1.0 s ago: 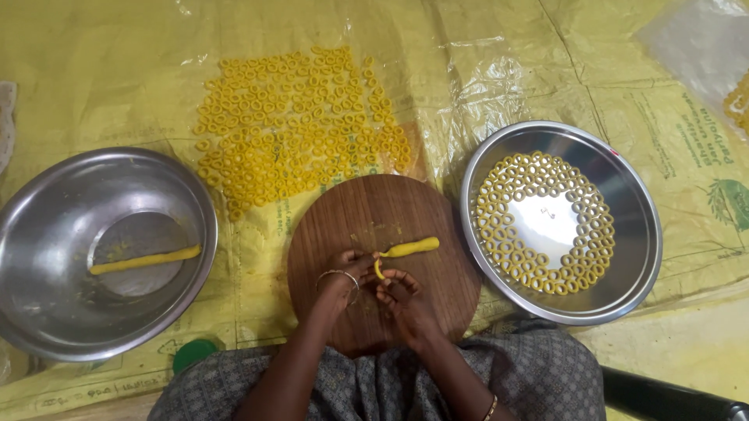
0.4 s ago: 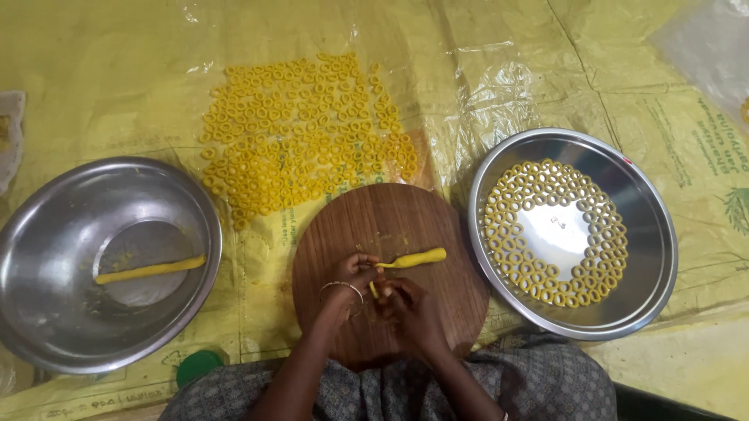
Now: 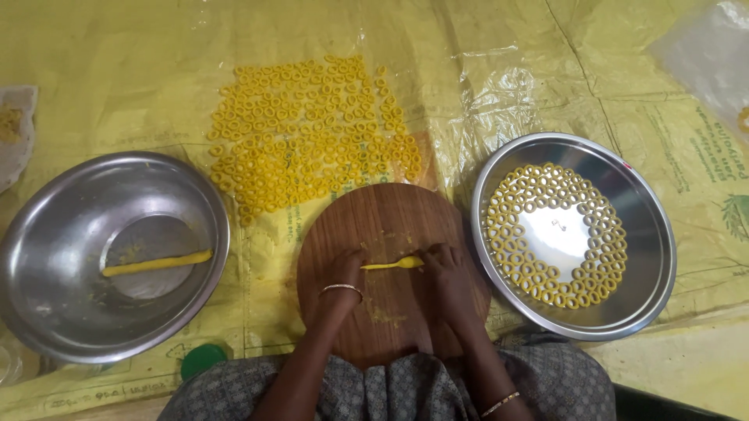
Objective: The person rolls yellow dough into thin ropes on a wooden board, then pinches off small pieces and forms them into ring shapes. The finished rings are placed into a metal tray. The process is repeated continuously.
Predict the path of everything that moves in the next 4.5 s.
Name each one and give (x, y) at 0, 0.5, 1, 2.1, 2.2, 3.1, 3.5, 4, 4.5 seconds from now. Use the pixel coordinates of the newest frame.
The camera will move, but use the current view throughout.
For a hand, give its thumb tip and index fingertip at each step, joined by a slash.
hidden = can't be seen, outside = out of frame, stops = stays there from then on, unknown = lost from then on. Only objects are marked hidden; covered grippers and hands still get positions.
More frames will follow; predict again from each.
yellow dough rope: (408, 262) (417, 260) (407, 259) (408, 257) (407, 258) (411, 257) (414, 258) (423, 252) (418, 254)
left hand: (361, 267)/(368, 256) (359, 267)/(363, 252) (340, 249)/(336, 232) (345, 247)/(338, 233) (345, 248)/(338, 232) (346, 250)/(340, 237) (348, 251)/(344, 240) (366, 270)/(369, 256) (384, 264)/(378, 267)
right hand: (420, 270)/(416, 254) (389, 288)/(395, 259) (372, 293)/(380, 259) (362, 291)/(371, 257) (361, 291)/(370, 257) (351, 281)/(358, 245) (349, 285)/(354, 249) (411, 284)/(408, 269) (386, 290)/(384, 287)

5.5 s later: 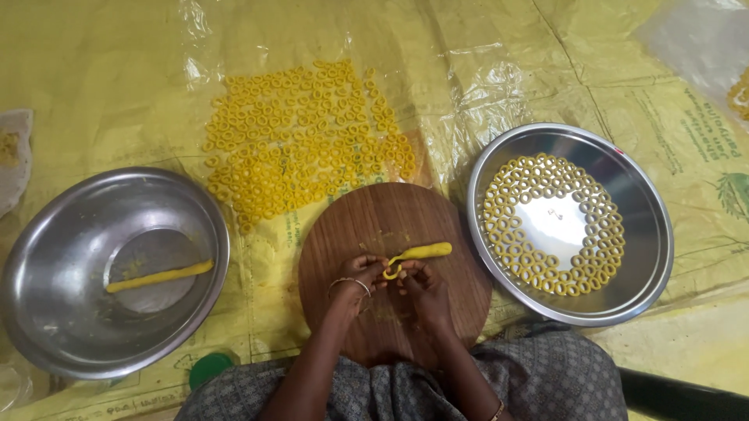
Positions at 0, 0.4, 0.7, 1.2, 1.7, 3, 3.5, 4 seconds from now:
small yellow dough ring: (391, 271) (389, 273) (388, 272) (382, 267) (376, 263) (399, 272) (399, 269) hidden
left hand: (386, 262)/(387, 262) (389, 263)/(387, 265) (388, 265)/(387, 266) (381, 267)/(377, 265) (375, 257)/(373, 253) (394, 266)/(397, 262) (395, 261)/(396, 255) (396, 265)/(386, 248)
right hand: (404, 273)/(401, 263) (403, 274)/(396, 264) (406, 274)/(400, 261) (389, 279)/(384, 266) (391, 286)/(386, 271) (414, 264)/(406, 259) (415, 264)/(403, 260) (413, 261)/(414, 254)

